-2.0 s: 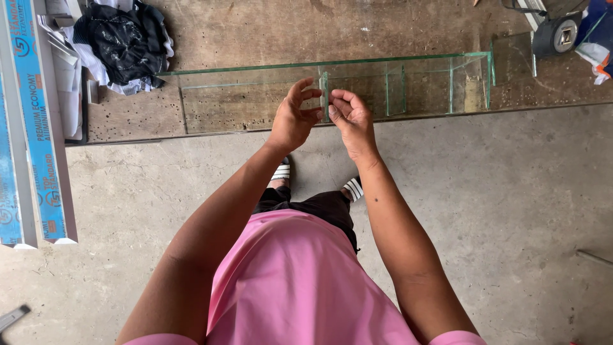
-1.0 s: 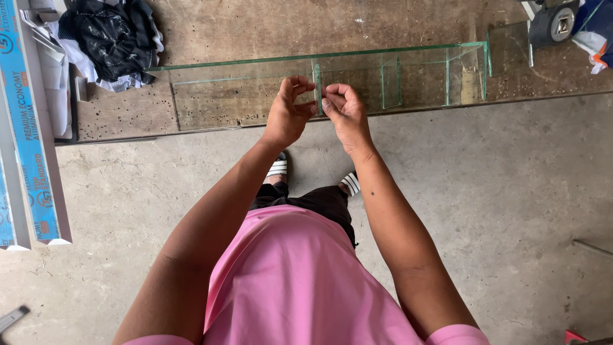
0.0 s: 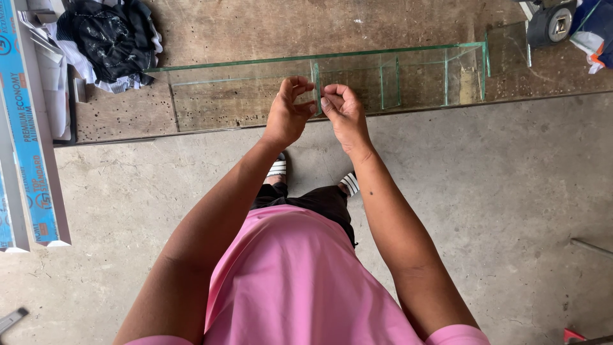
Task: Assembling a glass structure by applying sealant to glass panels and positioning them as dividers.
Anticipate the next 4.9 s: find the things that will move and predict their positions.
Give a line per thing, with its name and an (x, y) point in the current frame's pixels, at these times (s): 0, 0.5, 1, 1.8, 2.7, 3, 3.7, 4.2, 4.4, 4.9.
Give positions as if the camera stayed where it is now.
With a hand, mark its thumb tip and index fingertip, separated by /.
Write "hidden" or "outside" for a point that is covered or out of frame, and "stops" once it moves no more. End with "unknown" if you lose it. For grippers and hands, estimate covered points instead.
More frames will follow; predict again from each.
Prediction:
left hand: (314, 105)/(305, 81) (315, 108)/(304, 79) (316, 108)/(307, 78) (322, 84)/(315, 84) stops
right hand: (322, 99)/(327, 89) (323, 99)/(329, 88) (322, 99)/(327, 88) (318, 122)/(330, 96) stops

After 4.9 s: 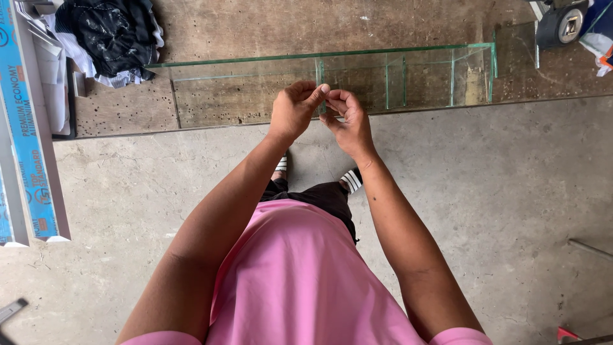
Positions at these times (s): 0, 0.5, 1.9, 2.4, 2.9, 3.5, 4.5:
left hand: (331, 84)/(318, 87) (331, 83)/(320, 87) (319, 72)/(312, 75) (326, 79)/(316, 85) (329, 79)/(319, 85) stops
right hand: (320, 117)/(332, 94) (320, 117)/(332, 94) (340, 105)/(341, 83) (332, 96)/(323, 73) (334, 87)/(330, 79) (332, 93)/(331, 85) (336, 91)/(337, 80)

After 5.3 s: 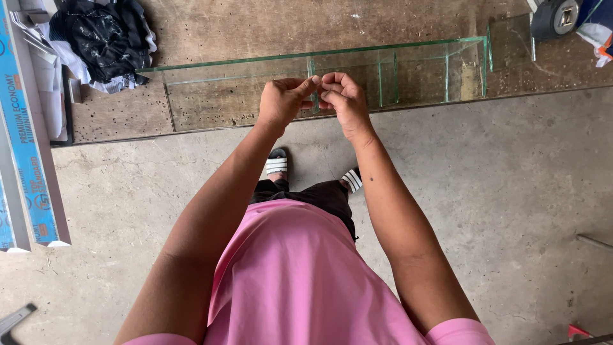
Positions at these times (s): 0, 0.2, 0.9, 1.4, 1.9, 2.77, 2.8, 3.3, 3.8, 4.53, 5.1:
left hand: (324, 75)/(316, 83) (324, 74)/(315, 81) (324, 74)/(316, 80) (322, 73)/(311, 81) (320, 75)/(310, 82) (317, 74)/(309, 81) (316, 74)/(308, 81) (275, 146)/(277, 145) (259, 187)/(258, 186) (281, 168)/(273, 169) (270, 181)/(269, 192)
right hand: (323, 94)/(324, 80) (319, 97)/(323, 80) (317, 98)/(323, 80) (324, 93)/(330, 78) (324, 89)/(326, 74) (322, 89)/(327, 75) (325, 90)/(329, 76) (349, 127)/(354, 114) (379, 186)/(380, 182) (414, 170)/(412, 175) (410, 170)/(410, 176)

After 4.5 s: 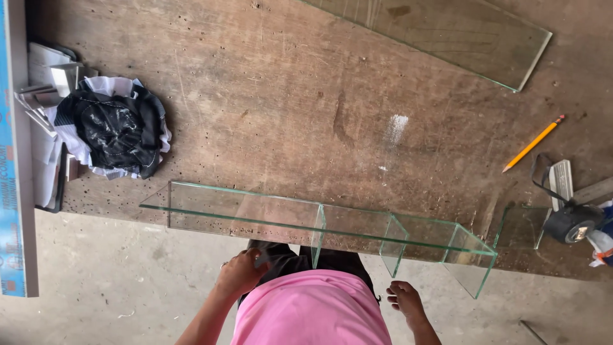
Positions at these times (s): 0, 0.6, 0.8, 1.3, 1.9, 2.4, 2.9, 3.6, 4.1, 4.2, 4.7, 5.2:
left hand: (267, 265)/(259, 256) (255, 257)/(251, 263) (245, 258)/(242, 262) (229, 250)/(223, 270) (145, 246)/(143, 243) (140, 248)/(134, 246) (282, 308)/(287, 299) (346, 276)/(348, 264) (214, 311)/(215, 302) (203, 330)/(192, 337) outside outside
right hand: (393, 284)/(390, 284) (389, 282)/(388, 284) (386, 283)/(385, 284) (379, 279)/(379, 283) (366, 281)/(364, 279) (324, 300)/(328, 293) (388, 287)/(395, 281) (389, 292)/(402, 276) (348, 336)/(359, 326) outside/(345, 339) outside outside

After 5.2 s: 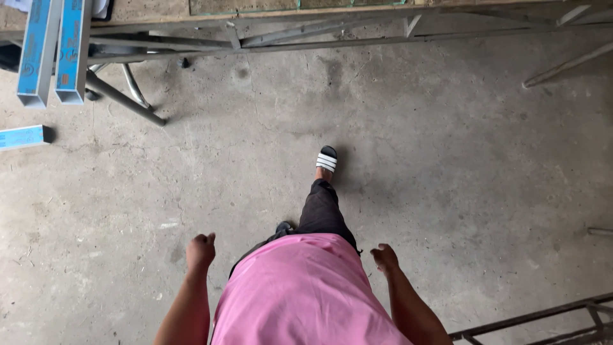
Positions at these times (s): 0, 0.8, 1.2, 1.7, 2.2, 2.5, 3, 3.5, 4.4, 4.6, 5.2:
left hand: (213, 234)/(211, 242) (259, 104)/(260, 122) (243, 122)/(245, 120) (245, 77)/(242, 86) (250, 101)/(250, 106) (248, 102)/(252, 103) (254, 128)/(255, 127) (268, 133)/(266, 132) (272, 157)/(263, 157) (268, 166)/(258, 167) (235, 118)/(238, 123)
right hand: (371, 250)/(380, 247) (385, 117)/(386, 118) (388, 104)/(389, 107) (382, 104)/(382, 110) (366, 95)/(368, 103) (368, 98)/(370, 107) (366, 105)/(365, 113) (381, 150)/(380, 158) (370, 158)/(370, 164) (363, 144)/(364, 149) (339, 114)/(339, 119)

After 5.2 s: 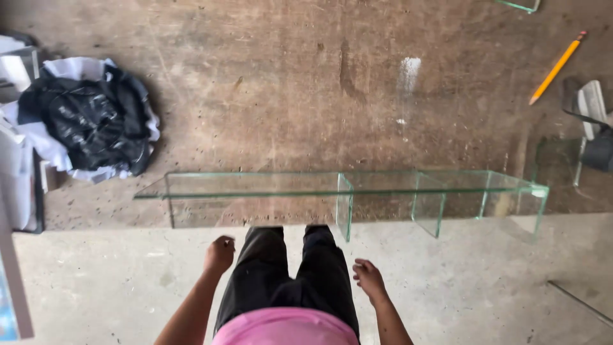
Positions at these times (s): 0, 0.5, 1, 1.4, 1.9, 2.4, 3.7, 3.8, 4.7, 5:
left hand: (230, 242)/(234, 241) (216, 254)/(215, 245) (219, 247)/(218, 233) (241, 289)/(236, 285) (257, 336)/(255, 327) outside (246, 344)/(244, 326) (253, 324)/(254, 335) (265, 242)/(259, 257) (288, 236)/(284, 249)
right hand: (354, 267)/(353, 261) (369, 274)/(369, 268) (376, 263)/(378, 256) (397, 294)/(397, 286) outside outside (391, 333)/(392, 337) (401, 314)/(398, 308) (436, 296)/(436, 283) (547, 258)/(537, 268)

